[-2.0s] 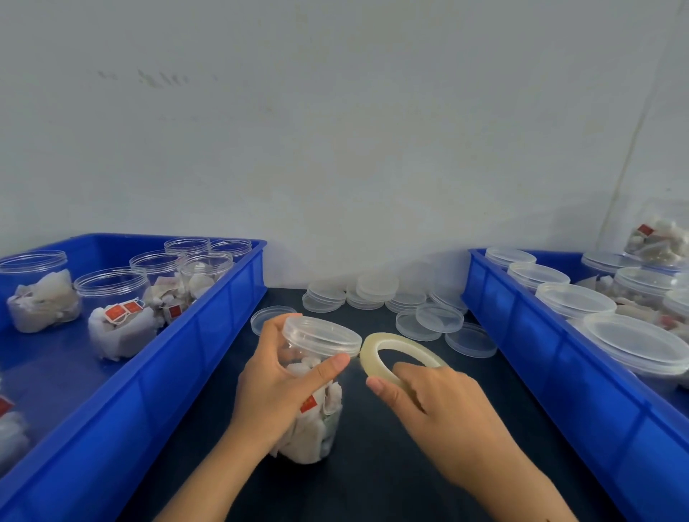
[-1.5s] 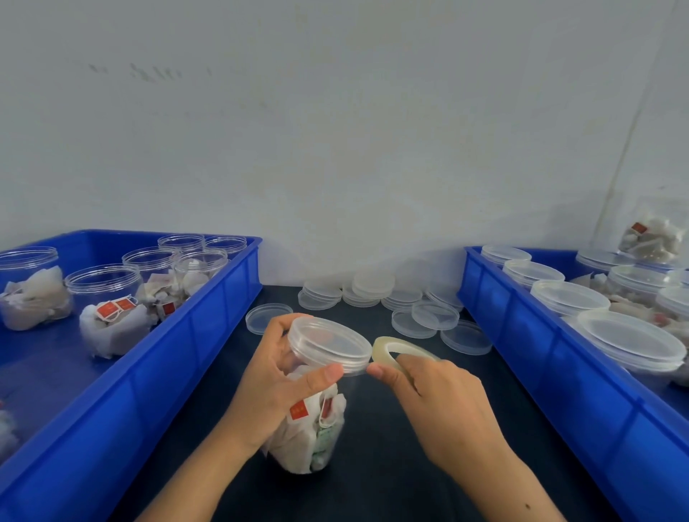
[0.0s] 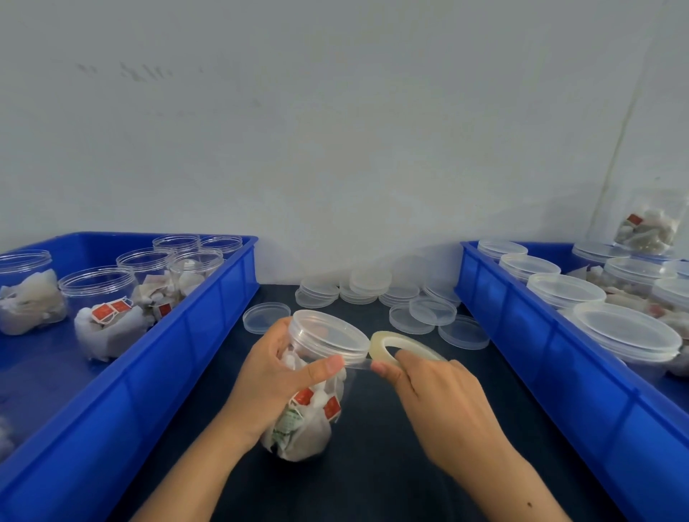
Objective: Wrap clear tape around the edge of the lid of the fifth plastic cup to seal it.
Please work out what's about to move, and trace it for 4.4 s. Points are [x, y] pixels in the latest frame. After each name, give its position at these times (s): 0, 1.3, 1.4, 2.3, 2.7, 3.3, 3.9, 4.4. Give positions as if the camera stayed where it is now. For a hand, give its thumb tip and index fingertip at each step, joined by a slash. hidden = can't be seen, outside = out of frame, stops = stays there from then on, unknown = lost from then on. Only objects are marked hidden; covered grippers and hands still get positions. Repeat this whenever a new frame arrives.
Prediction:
clear lidded cup of tea bags with white label: [313, 387] [301, 380] [302, 381] [320, 385] [311, 380] [310, 394] [318, 387] [300, 385]
roll of clear tape: [407, 355] [371, 369] [376, 364] [386, 368] [371, 376] [399, 356] [391, 373] [365, 369]
left hand: [341, 365]/[322, 323] [335, 352]/[300, 323] [336, 355]/[306, 322] [324, 340]/[324, 312] [350, 368]/[307, 313] [333, 383]/[316, 320] [354, 377]/[323, 306] [322, 349]/[309, 317]
right hand: [376, 360]/[404, 387] [353, 373]/[384, 402] [358, 365]/[396, 399] [364, 373]/[394, 406] [347, 372]/[372, 405] [368, 365]/[411, 394] [347, 377]/[387, 416] [349, 368]/[383, 412]

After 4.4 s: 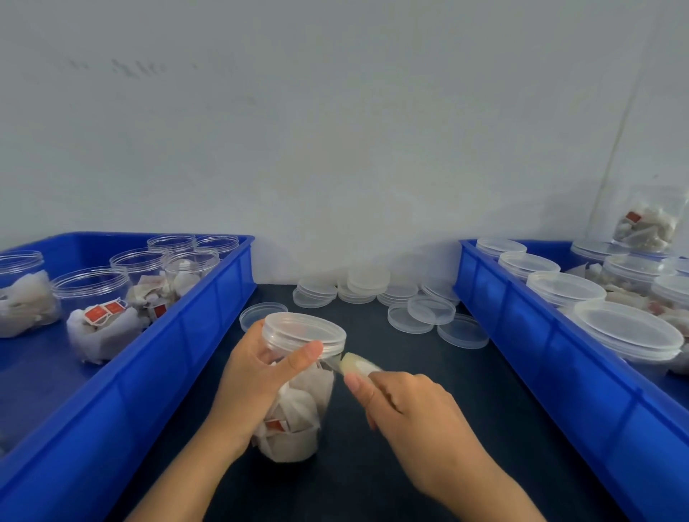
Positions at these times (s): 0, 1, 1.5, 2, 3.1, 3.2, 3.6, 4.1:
clear lidded cup of tea bags with white label: [297, 387] [311, 391] [310, 384] [298, 386] [314, 398] [312, 398] [308, 398] [313, 400]
roll of clear tape: [364, 370] [392, 360] [394, 367] [385, 364] [384, 373] [384, 370] [374, 367] [384, 361]
left hand: [320, 350]/[306, 318] [314, 334]/[313, 325] [354, 373]/[311, 313] [325, 375]/[309, 319] [353, 382]/[318, 301] [353, 366]/[322, 320] [332, 362]/[321, 324] [345, 384]/[321, 320]
right hand: [348, 370]/[383, 414] [360, 369]/[396, 401] [352, 366]/[383, 406] [358, 366]/[400, 400] [354, 371]/[384, 399] [356, 367]/[378, 400] [363, 354]/[395, 396] [364, 358]/[387, 388]

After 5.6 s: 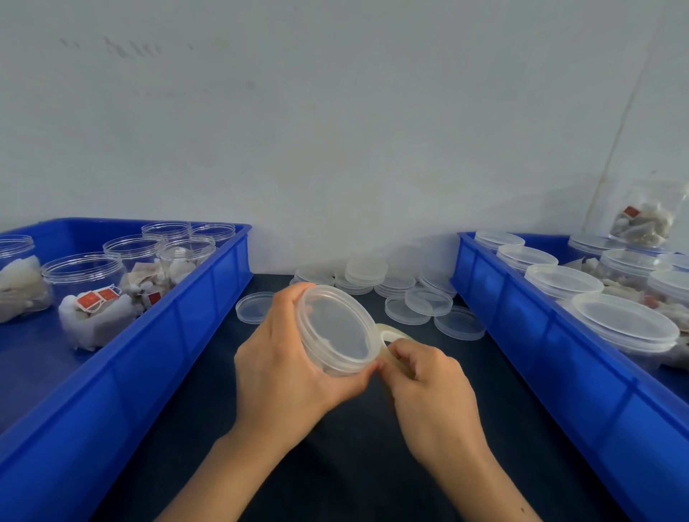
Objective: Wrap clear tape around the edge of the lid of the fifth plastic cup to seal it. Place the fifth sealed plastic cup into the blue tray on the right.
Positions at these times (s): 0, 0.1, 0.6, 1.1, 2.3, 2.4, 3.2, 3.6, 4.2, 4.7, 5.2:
clear lidded cup of tea bags with white label: [323, 342] [327, 342] [341, 343] [339, 347] [324, 363] [324, 364] [349, 378] [369, 360] [513, 288] outside outside
roll of clear tape: [394, 341] [394, 343] [398, 348] [395, 354] [397, 371] [393, 382] stops
left hand: [387, 368]/[319, 285] [388, 367]/[321, 285] [387, 379]/[333, 294] [384, 383]/[333, 297] [369, 352]/[306, 295] [369, 352]/[306, 295] [391, 357]/[330, 305] [411, 344]/[355, 287] [547, 279]/[496, 209] outside outside/[673, 324]
right hand: [377, 352]/[396, 379] [378, 350]/[402, 379] [393, 355]/[409, 380] [394, 363]/[400, 383] [371, 371]/[367, 371] [370, 344]/[364, 335] [381, 327]/[359, 302] [341, 349]/[401, 264] [475, 245]/[536, 166] [681, 249]/outside outside

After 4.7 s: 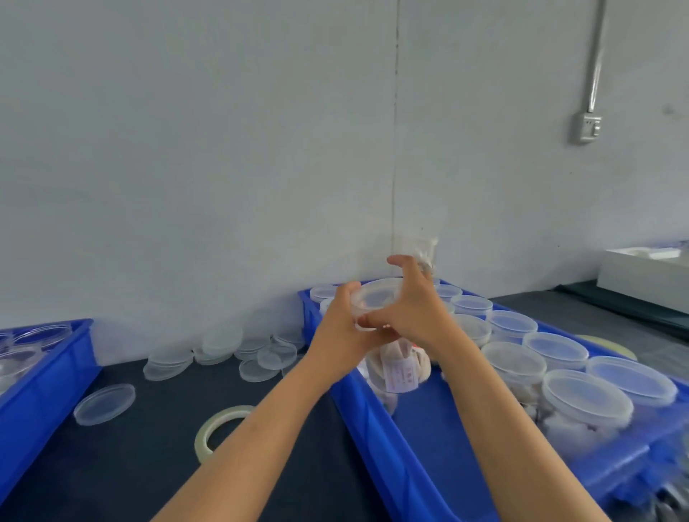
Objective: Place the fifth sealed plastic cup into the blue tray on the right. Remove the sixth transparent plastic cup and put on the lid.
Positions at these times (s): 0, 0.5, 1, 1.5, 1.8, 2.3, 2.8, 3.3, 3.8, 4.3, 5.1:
clear lidded cup of tea bags with white label: [392, 339] [412, 402] [413, 407] [402, 387] stops
clear plastic cup of tea bags: hidden hidden hidden hidden outside outside outside outside outside [135, 442] [132, 419]
left hand: [401, 325]/[366, 279] [425, 407]/[385, 350] [421, 411]/[381, 355] [315, 379]/[320, 346] [168, 409]/[195, 386] outside outside outside [48, 378]/outside [128, 446]/[107, 410] [161, 459]/[97, 415]
right hand: [354, 313]/[385, 252] [387, 382]/[403, 319] [386, 392]/[407, 350] [311, 361]/[312, 334] [160, 408]/[143, 395] outside outside outside [11, 405]/[29, 358] [102, 473]/[153, 408] [249, 368]/[281, 343]

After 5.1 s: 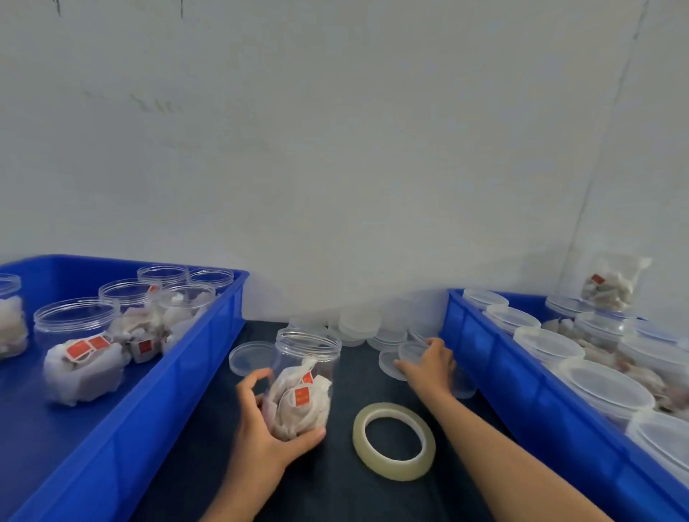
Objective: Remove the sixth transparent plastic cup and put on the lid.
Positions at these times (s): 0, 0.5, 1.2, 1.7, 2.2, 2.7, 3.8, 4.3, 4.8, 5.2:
clear plastic cup of tea bags: [301, 385] [303, 388] [308, 392] [309, 409] [330, 422] [331, 435] [330, 418] [335, 420] [342, 423] [355, 428]
round translucent plastic lid: [418, 354] [419, 352] [373, 412] [381, 416] [393, 403] [384, 412] [384, 398] [388, 410] [399, 415] [404, 406]
left hand: [324, 440]/[273, 371] [327, 439]/[276, 368] [314, 433]/[274, 391] [285, 395]/[302, 388] [310, 403]/[324, 398] [309, 398]/[346, 438] [313, 401]/[329, 400] [320, 416]/[316, 392] [334, 433]/[315, 387] [356, 494]/[330, 386]
right hand: [394, 361]/[428, 342] [401, 356]/[441, 340] [356, 447]/[386, 368] [376, 422]/[381, 371] [395, 392]/[387, 348] [384, 402]/[366, 353] [380, 378]/[366, 358] [378, 392]/[371, 372] [402, 380]/[374, 386] [392, 391]/[384, 366]

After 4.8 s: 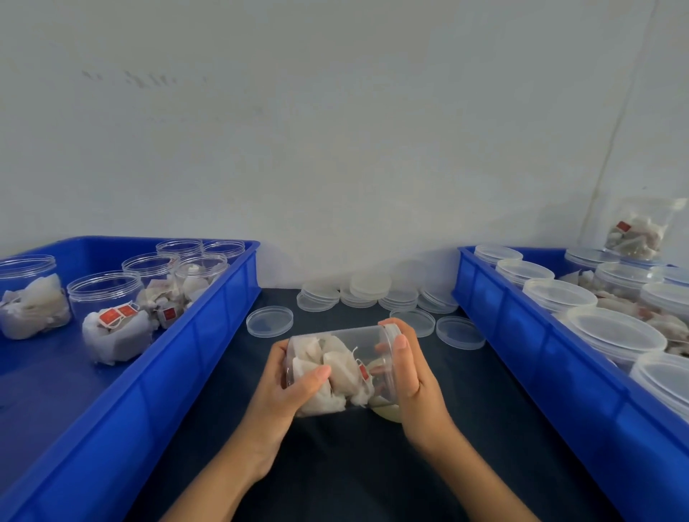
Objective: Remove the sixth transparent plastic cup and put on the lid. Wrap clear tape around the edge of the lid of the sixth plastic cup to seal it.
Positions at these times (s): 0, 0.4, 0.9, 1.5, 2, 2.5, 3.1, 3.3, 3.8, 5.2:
roll of clear tape: [390, 400] [390, 400] [398, 387] [363, 375] [359, 372] [374, 391] [373, 390] [371, 389] [366, 375] [382, 350]
clear plastic cup of tea bags: [342, 370] [355, 375] [313, 360] [311, 356] [311, 356] [311, 356] [311, 356] [311, 356] [311, 356] [327, 388]
round translucent plastic lid: [395, 362] [400, 354] [309, 325] [310, 326] [310, 326] [310, 326] [310, 326] [310, 326] [310, 326] [334, 337]
left hand: [332, 378]/[319, 341] [357, 431]/[332, 339] [345, 398]/[296, 345] [366, 396]/[373, 358] [347, 383]/[355, 354] [353, 391]/[347, 387] [354, 387]/[348, 390] [346, 387]/[342, 396] [343, 375]/[331, 369] [362, 385]/[310, 309]
right hand: [395, 329]/[372, 337] [386, 339]/[382, 318] [363, 400]/[381, 369] [361, 373]/[354, 388] [356, 379]/[350, 392] [349, 429]/[353, 417] [339, 421]/[355, 420] [341, 412]/[359, 415] [355, 381]/[350, 402] [368, 353]/[379, 382]

